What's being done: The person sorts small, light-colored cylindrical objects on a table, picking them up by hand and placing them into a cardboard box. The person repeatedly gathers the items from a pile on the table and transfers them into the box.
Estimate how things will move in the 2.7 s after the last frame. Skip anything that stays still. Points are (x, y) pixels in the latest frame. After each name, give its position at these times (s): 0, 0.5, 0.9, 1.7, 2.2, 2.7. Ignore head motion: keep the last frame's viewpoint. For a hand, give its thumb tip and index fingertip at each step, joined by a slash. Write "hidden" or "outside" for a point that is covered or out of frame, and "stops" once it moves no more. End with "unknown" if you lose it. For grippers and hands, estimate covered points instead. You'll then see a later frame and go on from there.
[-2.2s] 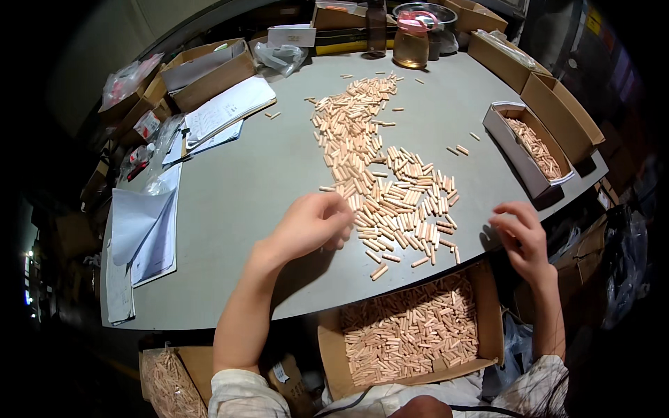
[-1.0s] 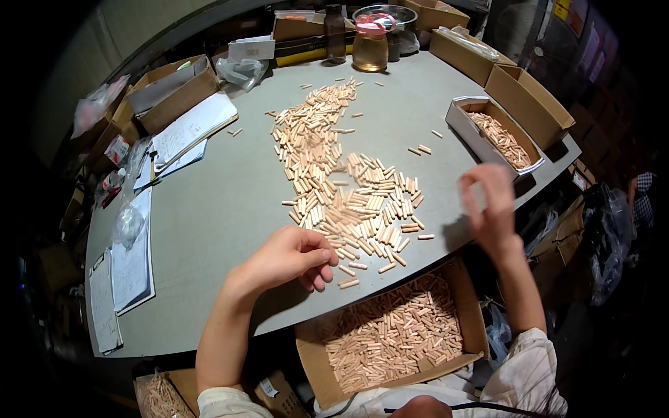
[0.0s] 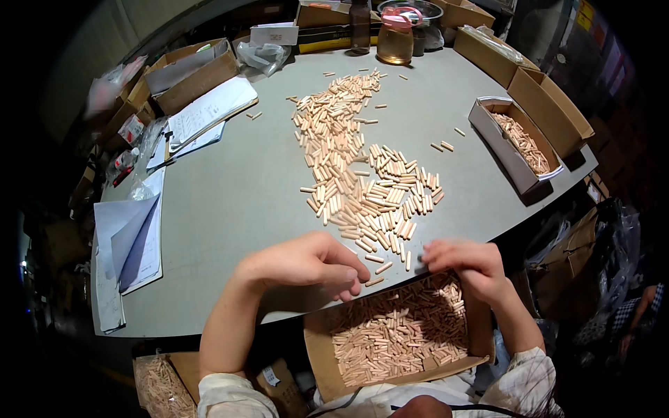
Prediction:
bunch of small wooden dowels: (391, 209) (391, 209) (391, 209) (387, 214) (406, 228) (417, 237)
left hand: (356, 278)/(367, 279) (353, 260)/(369, 255) (348, 253)/(363, 252) (328, 188)/(320, 166) (344, 205)/(311, 169) (372, 243)/(347, 188)
right hand: (462, 273)/(435, 269) (446, 248)/(425, 244) (444, 249)/(416, 235) (398, 246)/(378, 217) (396, 298)/(395, 232) (457, 246)/(454, 214)

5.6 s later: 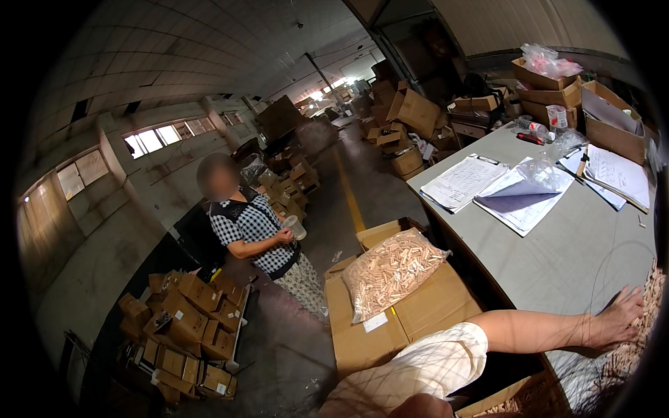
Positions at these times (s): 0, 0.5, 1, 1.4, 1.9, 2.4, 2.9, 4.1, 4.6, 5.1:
left hand: (627, 335)/(632, 322) (628, 333)/(633, 322) (629, 322)/(629, 319) (634, 303)/(634, 308) (629, 297)/(635, 290) (624, 337)/(637, 324) (621, 340)/(630, 335) (624, 335)/(628, 336) (625, 333)/(632, 328) (626, 324)/(633, 314)

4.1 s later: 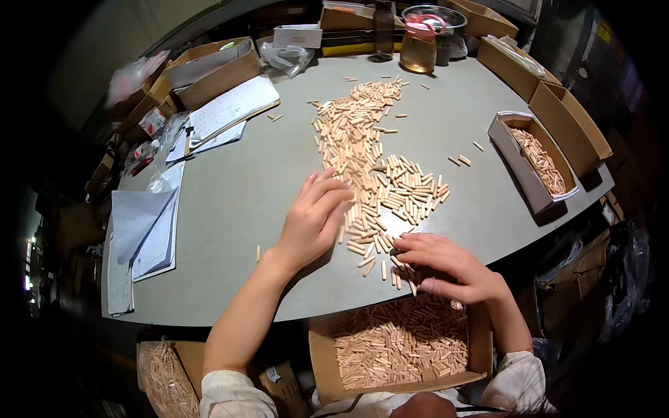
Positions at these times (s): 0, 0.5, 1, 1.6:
few small wooden dowels: (460, 160) (460, 160) (454, 176) (446, 196)
left hand: (342, 204)/(349, 198) (341, 203)/(344, 190) (334, 197)/(332, 181) (331, 198)/(330, 187)
right hand: (423, 284)/(404, 262) (466, 180)/(453, 173) (474, 143)/(451, 142) (447, 174)/(433, 167)

